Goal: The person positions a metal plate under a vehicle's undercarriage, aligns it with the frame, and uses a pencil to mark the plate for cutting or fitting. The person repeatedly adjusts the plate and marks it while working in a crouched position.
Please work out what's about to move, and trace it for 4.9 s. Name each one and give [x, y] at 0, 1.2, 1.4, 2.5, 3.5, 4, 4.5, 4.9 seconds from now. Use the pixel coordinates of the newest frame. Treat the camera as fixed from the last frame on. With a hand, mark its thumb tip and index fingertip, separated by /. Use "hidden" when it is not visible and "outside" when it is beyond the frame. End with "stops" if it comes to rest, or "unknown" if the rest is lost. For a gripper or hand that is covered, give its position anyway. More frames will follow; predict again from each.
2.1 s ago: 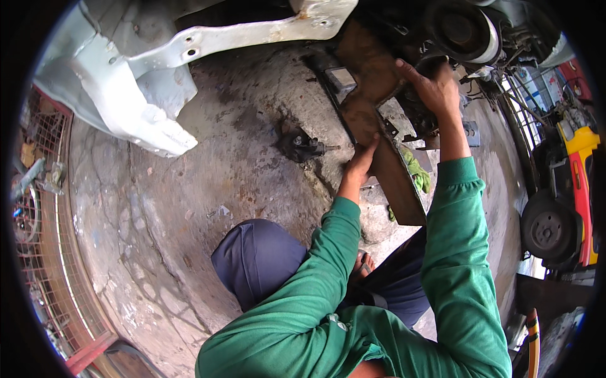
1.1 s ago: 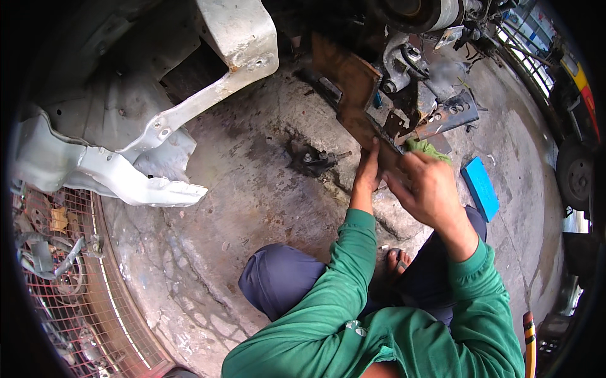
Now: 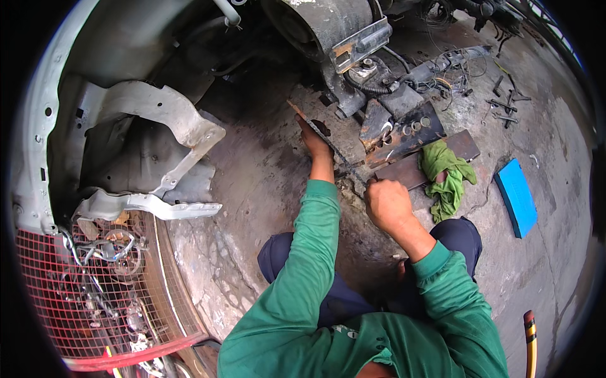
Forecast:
rusty angled metal plate: [339, 154] [352, 136] [353, 139] [347, 169] [352, 135] stops
left hand: [298, 116]/[322, 124] [305, 89]/[330, 88] [304, 89]/[330, 89] [299, 88]/[316, 76] [300, 86]/[318, 75] [304, 87]/[329, 84] [292, 87]/[315, 77] [303, 96]/[319, 86]
right hand: [375, 196]/[379, 195] [394, 188]/[397, 184] [393, 189]/[397, 184] [395, 194]/[393, 187] [404, 200]/[407, 200] [406, 197]/[413, 196] [394, 204]/[399, 199] [392, 206]/[393, 204]

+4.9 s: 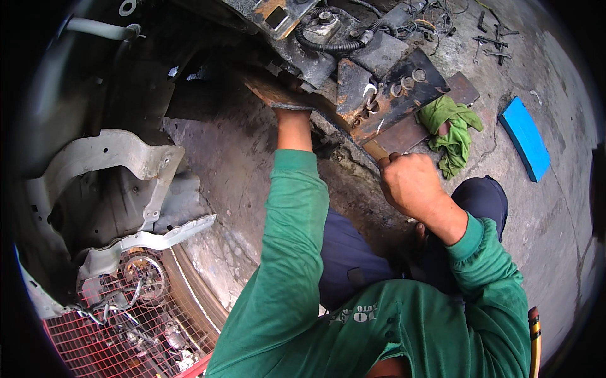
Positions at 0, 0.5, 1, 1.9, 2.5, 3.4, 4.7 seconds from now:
rusty angled metal plate: [328, 110] [335, 111] [327, 104] [337, 122] [350, 112] stops
left hand: [264, 75]/[279, 60] [265, 54]/[290, 38] [253, 64]/[276, 43] [269, 62]/[297, 55] [280, 51]/[287, 58] [274, 58]/[298, 60] [278, 52]/[288, 57]
right hand: [392, 177]/[393, 174] [406, 168]/[409, 163] [402, 168]/[406, 165] [407, 165]/[418, 164] [411, 160]/[420, 156] [409, 168]/[420, 166] [407, 164]/[418, 161]

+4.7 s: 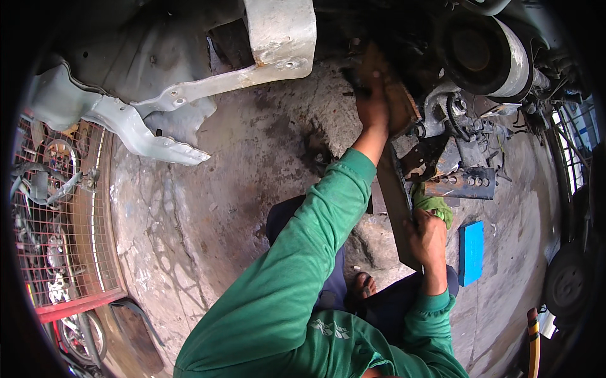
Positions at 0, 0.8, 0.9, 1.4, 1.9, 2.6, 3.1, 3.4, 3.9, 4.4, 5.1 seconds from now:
rusty angled metal plate: [389, 161] [390, 160] [388, 160] [388, 159] [384, 151] [386, 152] [386, 152] [386, 153] [386, 151] [352, 153] [376, 152]
left hand: [376, 74]/[366, 81] [377, 70]/[370, 78] [373, 69]/[367, 78] [370, 68]/[371, 82] [362, 66]/[364, 63] [361, 65]/[369, 68] [366, 64]/[371, 64] [365, 64]/[367, 63] [363, 64]/[364, 61] [309, 77]/[317, 76] [347, 74]/[352, 76]
right hand: [408, 222]/[416, 225] [410, 220]/[417, 222] [408, 220]/[415, 220] [407, 218]/[414, 219] [405, 219]/[411, 220] [406, 218]/[411, 219] [406, 219]/[411, 220] [406, 219]/[412, 220] [404, 218]/[410, 220] [379, 224]/[381, 210] [396, 219]/[401, 213]

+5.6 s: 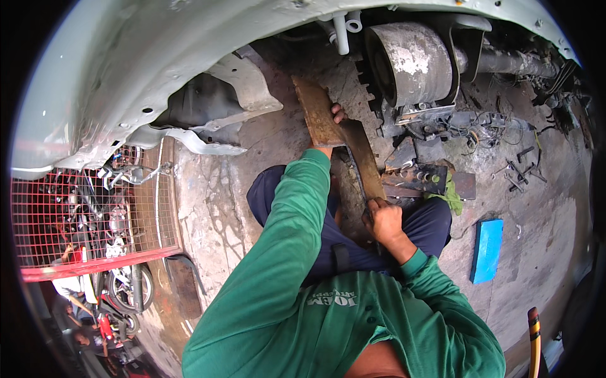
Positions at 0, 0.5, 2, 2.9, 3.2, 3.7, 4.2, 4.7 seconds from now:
rusty angled metal plate: [353, 142] [367, 150] [378, 152] stops
left hand: [312, 103]/[331, 110] [339, 80]/[354, 85] [354, 78]/[367, 83] [355, 77]/[362, 73] stops
right hand: [366, 215]/[371, 209] [381, 214]/[386, 204] [393, 207]/[397, 195] [396, 204]/[399, 195] [396, 205]/[400, 197] [397, 207]/[400, 197] [395, 206]/[399, 197] [394, 213]/[402, 209]

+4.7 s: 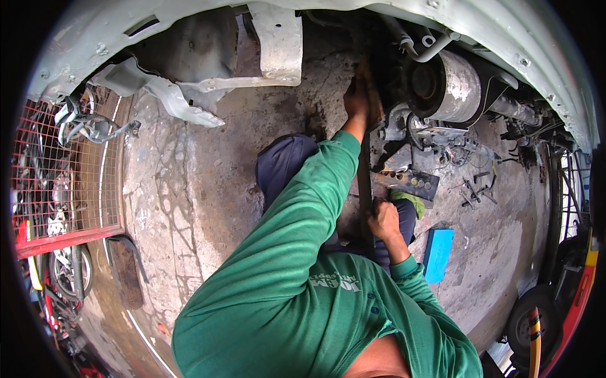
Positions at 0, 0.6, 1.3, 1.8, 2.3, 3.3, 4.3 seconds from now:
rusty angled metal plate: [365, 155] [367, 155] [368, 160] [369, 167] [369, 160] [364, 161] [361, 155]
yellow pencil: [535, 347] [535, 347] [535, 347] [535, 347] [535, 347] [395, 187] [378, 153]
right hand: [367, 212]/[374, 209] [369, 212]/[375, 209] [368, 213]/[378, 208] [364, 223]/[378, 217] [497, 307]/[528, 245] [396, 249]/[394, 221] [374, 156]/[375, 138]

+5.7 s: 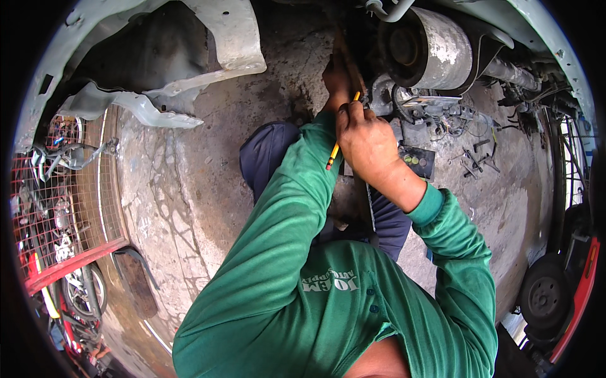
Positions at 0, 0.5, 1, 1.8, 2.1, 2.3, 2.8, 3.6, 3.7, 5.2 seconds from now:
rusty angled metal plate: [354, 80] [351, 76] [354, 77] [354, 76] [355, 77] [355, 78] [351, 110] [341, 185] [341, 186] [332, 185]
yellow pencil: [341, 135] [337, 135] [339, 132] [339, 134] [338, 132] [337, 133] [326, 171] [446, 79] [444, 75] [395, 46]
left hand: [333, 49]/[340, 55] [330, 49]/[340, 54] [333, 49]/[340, 56] [331, 49]/[341, 57] [334, 49]/[344, 59] [334, 49]/[344, 60] [327, 48]/[342, 59] [315, 57]/[327, 62] [312, 58]/[324, 63] [297, 57]/[310, 62]
right hand: [345, 128]/[348, 117] [345, 127]/[346, 118] [347, 125]/[348, 117] [347, 125]/[347, 116] [346, 123]/[346, 114] [345, 124]/[347, 115] [329, 163]/[331, 152] [467, 89]/[463, 87] [463, 83]/[458, 81] [420, 51]/[425, 54]

